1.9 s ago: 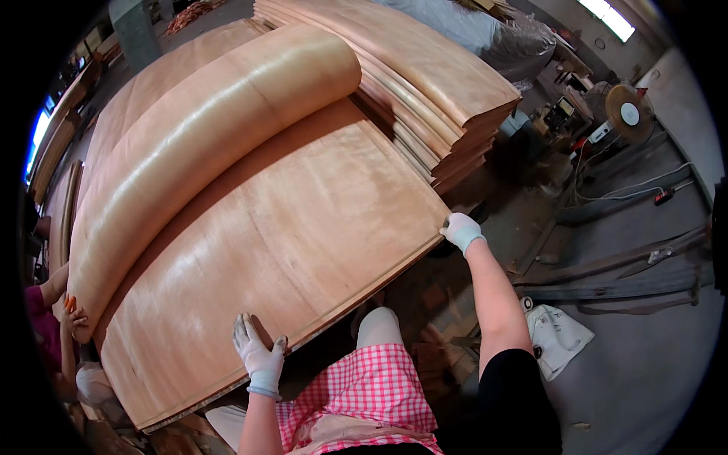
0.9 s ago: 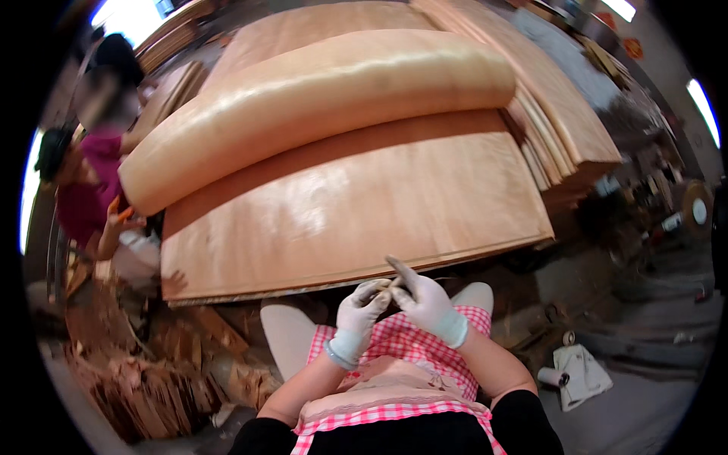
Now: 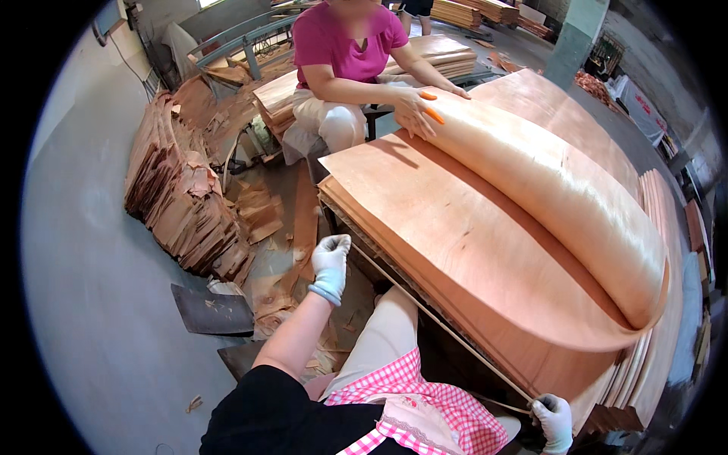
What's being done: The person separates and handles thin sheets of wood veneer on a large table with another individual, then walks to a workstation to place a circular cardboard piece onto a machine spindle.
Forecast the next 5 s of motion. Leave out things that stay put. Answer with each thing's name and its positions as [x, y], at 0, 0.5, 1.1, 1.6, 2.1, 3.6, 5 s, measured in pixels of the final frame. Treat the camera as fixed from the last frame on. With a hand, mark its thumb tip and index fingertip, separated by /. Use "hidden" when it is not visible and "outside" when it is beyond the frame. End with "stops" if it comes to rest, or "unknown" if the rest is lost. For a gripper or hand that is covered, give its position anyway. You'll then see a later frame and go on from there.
thin strip of veneer tape: [438, 320] [432, 297] [417, 293] [413, 304] [427, 319] [429, 310] [429, 310]
left hand: [348, 238]/[345, 237] [327, 195]/[321, 199] [324, 189]/[320, 190] [323, 188]/[304, 177] [316, 179]/[289, 175] [408, 229]/[388, 208] [445, 300]/[452, 275]
right hand: [535, 403]/[532, 408] [549, 389]/[548, 390] [535, 379]/[535, 385] [524, 380]/[527, 385] [547, 398]/[550, 400] [473, 359]/[496, 340] [499, 367]/[517, 359]

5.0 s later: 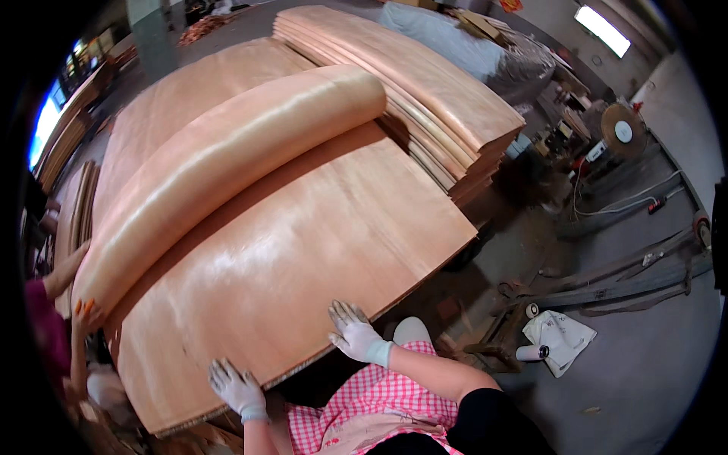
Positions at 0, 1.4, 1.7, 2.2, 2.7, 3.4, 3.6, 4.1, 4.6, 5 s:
white work glove: hidden [547, 212] [570, 184] [563, 137] [561, 119] [449, 107] [447, 114] [494, 89] [524, 75] [538, 79]
left hand: [245, 373]/[221, 360] [520, 182]/[524, 185] [545, 158]/[550, 163] [540, 113]/[542, 117] [533, 102]/[536, 104] [449, 104]/[441, 104] [446, 108]/[438, 110] [464, 88]/[461, 90] [521, 69]/[521, 72] [540, 77]/[539, 80]
right hand: [330, 337]/[332, 308] [553, 180]/[540, 174] [563, 161]/[554, 155] [557, 120]/[547, 119] [557, 99]/[549, 98] [543, 122]/[542, 124] [532, 109]/[530, 109] [536, 109]/[534, 110] [557, 123]/[558, 127] [566, 125]/[564, 131]

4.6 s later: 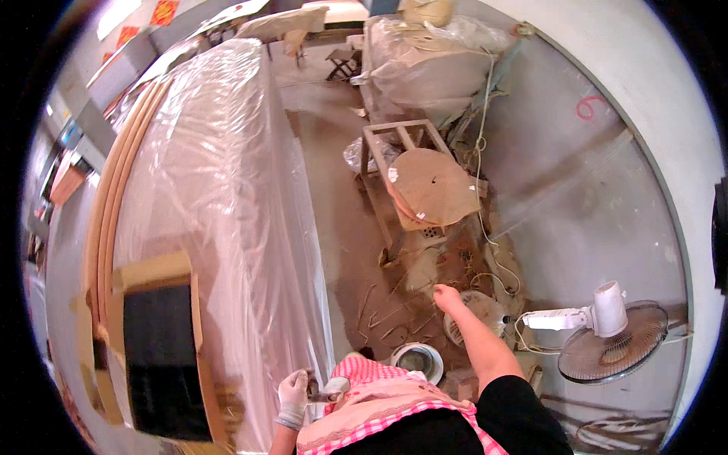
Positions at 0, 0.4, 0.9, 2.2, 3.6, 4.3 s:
round cardboard disc: [433, 187] [433, 187] [430, 186] [388, 130] stops
white work glove: [331, 389] [317, 275] [358, 211] [342, 171] hidden [364, 231]
left hand: [303, 373]/[311, 373] [308, 251]/[307, 242] [362, 195]/[363, 200] [346, 156]/[343, 162] [381, 178]/[387, 176] [379, 234]/[378, 236]
right hand: [432, 294]/[433, 286] [430, 241]/[432, 244] [428, 234]/[424, 238] [411, 196]/[412, 197] [383, 255]/[384, 255] [427, 318]/[432, 318]

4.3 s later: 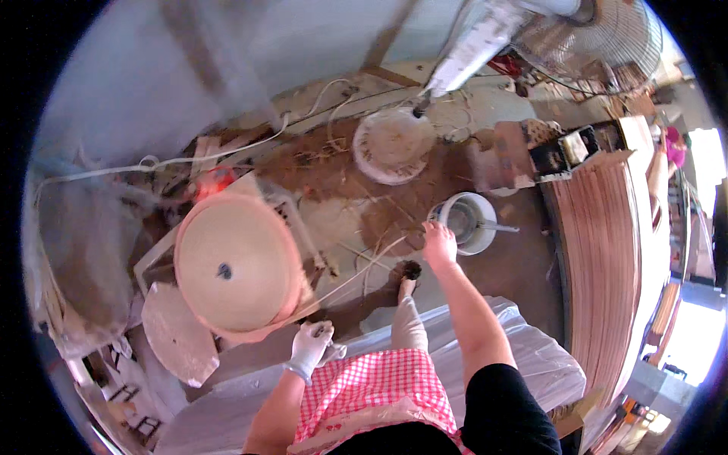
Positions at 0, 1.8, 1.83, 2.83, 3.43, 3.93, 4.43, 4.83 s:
white work glove: [332, 353] [378, 346] [379, 348] [292, 392] [291, 402] stops
left hand: [330, 332]/[330, 328] [373, 331]/[375, 335] [374, 330]/[377, 335] [283, 375]/[287, 372] [278, 386]/[286, 383] stops
right hand: [427, 238]/[424, 229] [465, 233]/[464, 226] [467, 233]/[466, 225] [273, 241]/[270, 234] [185, 344]/[181, 330] [220, 312]/[211, 310] [271, 237]/[273, 232] [229, 305]/[214, 264]

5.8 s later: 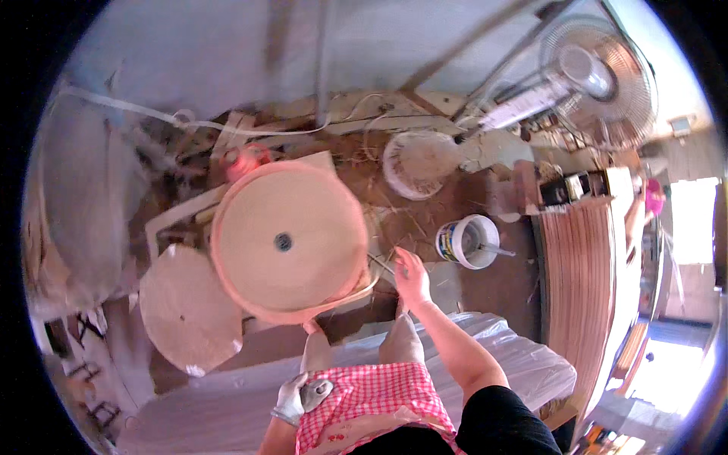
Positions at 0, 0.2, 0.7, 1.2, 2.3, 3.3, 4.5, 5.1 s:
white work glove: [317, 392] [318, 385] [326, 374] [347, 388] [314, 394] [326, 397] [322, 399] [319, 403]
left hand: [304, 375]/[313, 374] [307, 374]/[314, 371] [316, 359]/[322, 359] [323, 373]/[331, 375] [295, 380]/[307, 375] [306, 389]/[315, 383] [299, 391]/[310, 385] [298, 394]/[306, 390]
right hand: [399, 267]/[400, 250] [449, 268]/[451, 260] [447, 252]/[450, 252] [458, 239]/[454, 236] [421, 203]/[402, 199] [287, 296]/[277, 287] [272, 173]/[269, 154] [243, 198]/[266, 176]

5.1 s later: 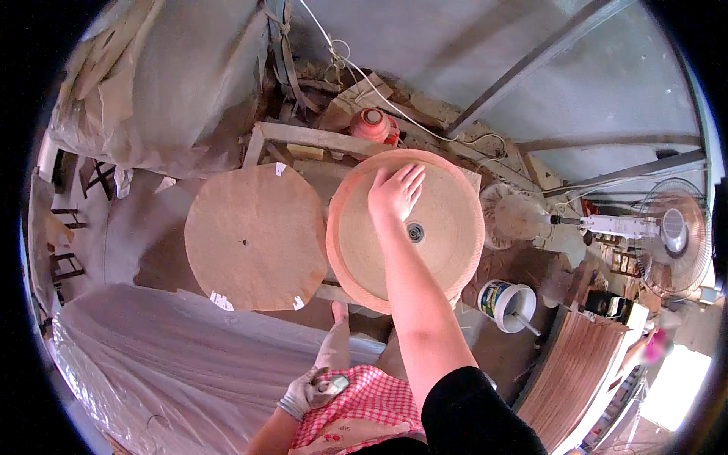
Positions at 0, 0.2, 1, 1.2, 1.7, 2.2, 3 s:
white work glove: [331, 387] [332, 387] [343, 361] [346, 353] [355, 331] [349, 366] [291, 327]
left hand: [313, 369]/[325, 369] [317, 371]/[328, 371] [367, 311]/[356, 282] [363, 311]/[356, 282] [353, 313]/[346, 288] [342, 346]/[335, 325] [265, 315]/[277, 309]
right hand: [383, 170]/[413, 163] [342, 260]/[349, 231] [425, 254]/[439, 230] [399, 310]/[405, 280] [378, 296]/[384, 265] [358, 301]/[362, 271] [366, 319]/[364, 299]

